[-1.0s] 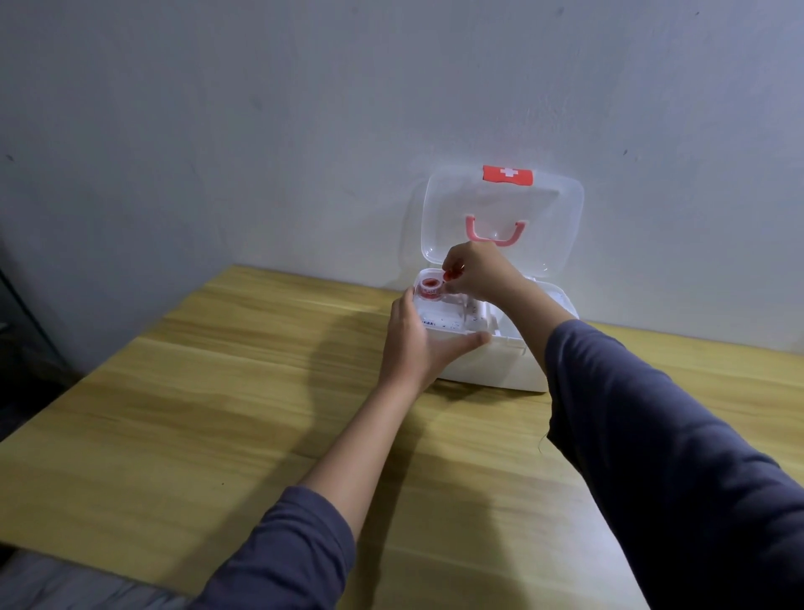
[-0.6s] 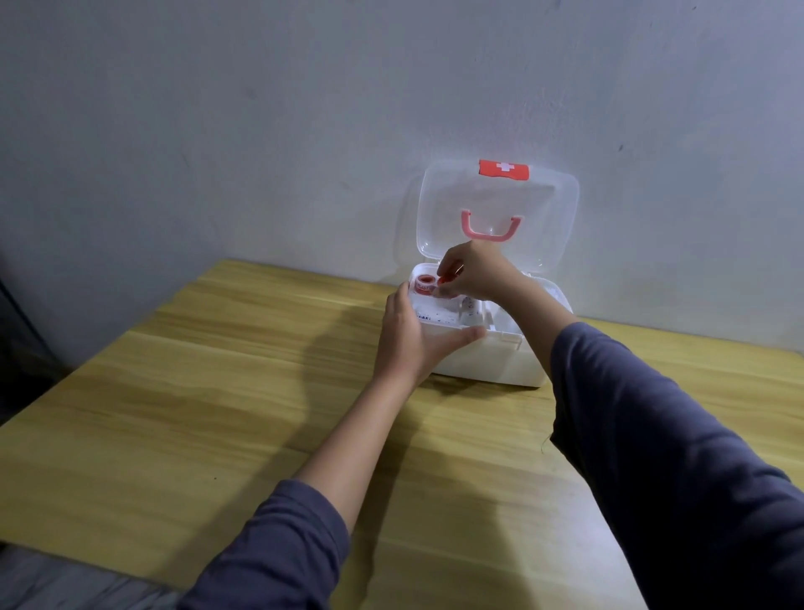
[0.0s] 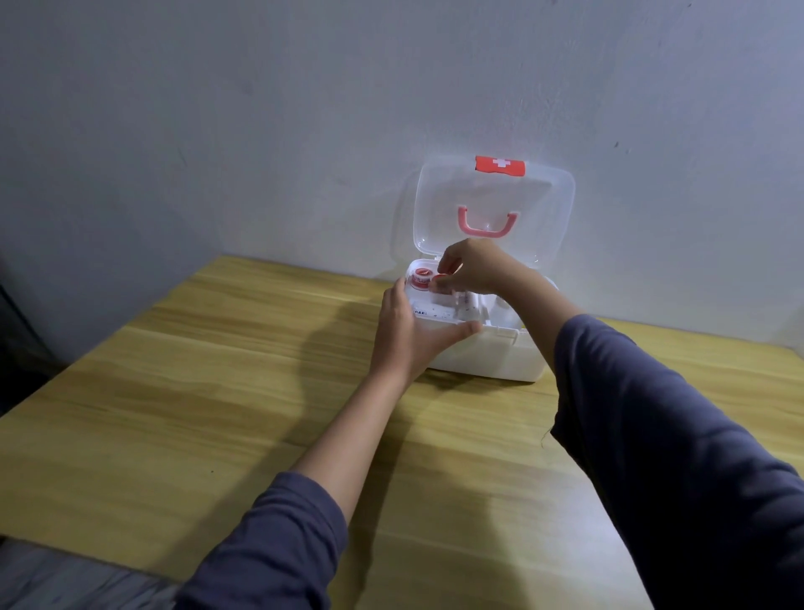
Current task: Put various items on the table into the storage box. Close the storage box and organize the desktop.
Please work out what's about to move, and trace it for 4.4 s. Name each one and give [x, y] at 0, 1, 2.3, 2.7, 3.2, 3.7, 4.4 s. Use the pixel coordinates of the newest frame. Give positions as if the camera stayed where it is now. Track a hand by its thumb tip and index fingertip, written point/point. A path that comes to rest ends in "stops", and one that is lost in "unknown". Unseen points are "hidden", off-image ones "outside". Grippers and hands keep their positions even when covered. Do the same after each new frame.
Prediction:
translucent first aid box with red handle and latch: [485, 314] [488, 311] [500, 317] [498, 315] [499, 316] [515, 311] [526, 294]
red and white medical tape roll: [442, 283] [461, 286] stops
left hand: [477, 326]/[415, 274] [476, 327]/[416, 275] [473, 322]/[425, 278] [469, 322]/[439, 278] [471, 322]/[447, 279] [493, 310]/[454, 266] [503, 293]/[443, 264]
right hand: [429, 285]/[440, 275] [502, 164]/[503, 153] [502, 351]/[502, 331] [501, 327]/[521, 277] [501, 324]/[525, 275] [537, 325]/[600, 284] [545, 312]/[607, 282]

